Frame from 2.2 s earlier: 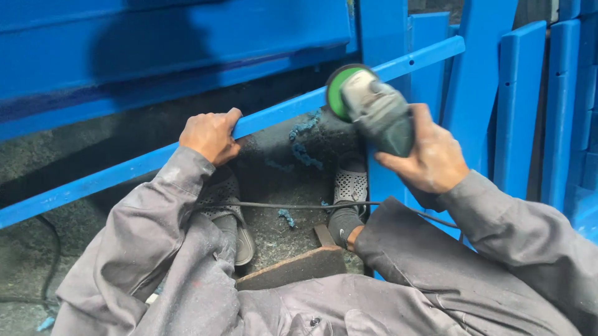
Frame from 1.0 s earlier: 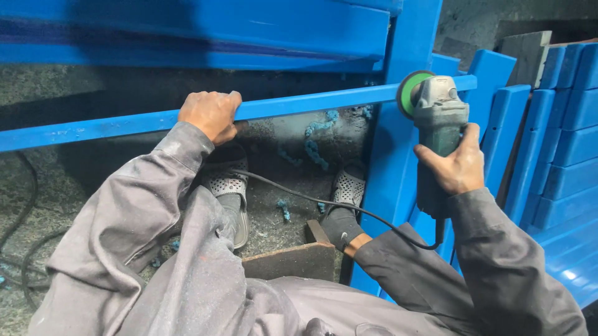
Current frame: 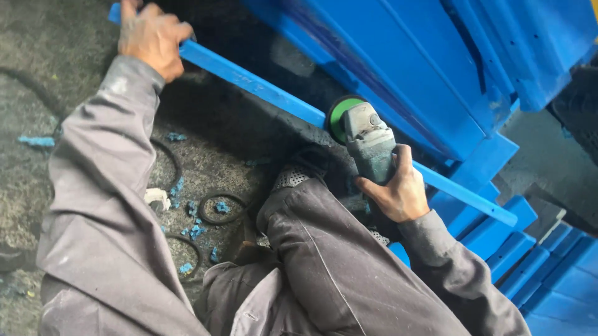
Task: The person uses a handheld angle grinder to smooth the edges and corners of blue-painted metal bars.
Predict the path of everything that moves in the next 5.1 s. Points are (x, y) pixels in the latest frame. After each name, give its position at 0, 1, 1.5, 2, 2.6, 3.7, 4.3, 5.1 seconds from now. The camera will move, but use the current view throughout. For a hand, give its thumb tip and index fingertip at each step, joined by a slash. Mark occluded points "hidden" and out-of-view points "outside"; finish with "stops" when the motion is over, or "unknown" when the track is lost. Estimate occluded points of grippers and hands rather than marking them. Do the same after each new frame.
angle grinder with green disc: (370, 147) (337, 143) (331, 128) (314, 121) (358, 135) (273, 75) (260, 42) (255, 60)
long blue metal bar: (318, 119) (313, 108) (315, 108) (315, 107) (326, 99) (289, 70) (293, 53) (270, 73)
left hand: (183, 48)/(186, 47) (183, 28)/(195, 21) (177, 32)/(186, 25) (179, 30)/(190, 23) (183, 21)/(189, 17) (221, 28)/outside (227, 31)/outside (211, 27)/outside
right hand: (360, 182)/(391, 151) (320, 174)/(352, 145) (323, 165)/(350, 133) (314, 163)/(340, 130) (347, 170)/(379, 143) (270, 123)/(302, 85) (255, 92)/(286, 49) (252, 104)/(282, 64)

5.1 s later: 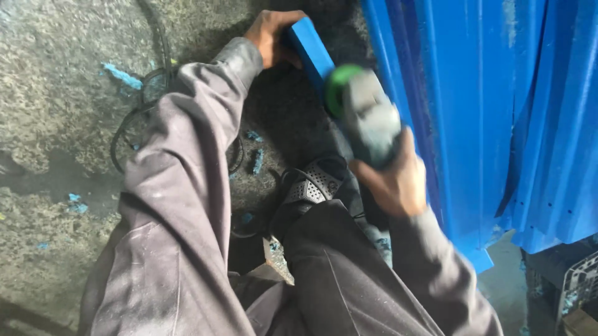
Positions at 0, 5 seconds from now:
long blue metal bar: (350, 117) (488, 173)
left hand: (306, 55)/(315, 28) (463, 187)/(510, 169)

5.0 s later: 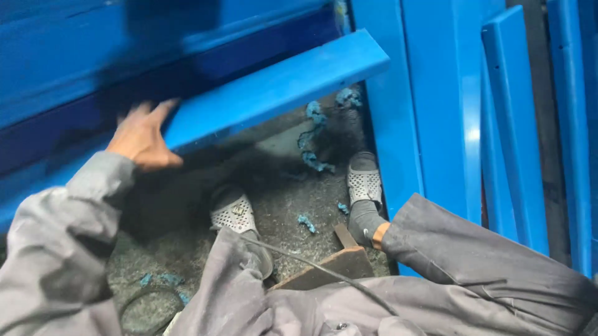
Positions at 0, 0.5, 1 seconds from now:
angle grinder with green disc: hidden outside (434, 116)
long blue metal bar: (168, 138) (247, 136) (248, 138)
left hand: (178, 166)/(177, 104) (263, 151)/(262, 133) (264, 148)/(251, 134)

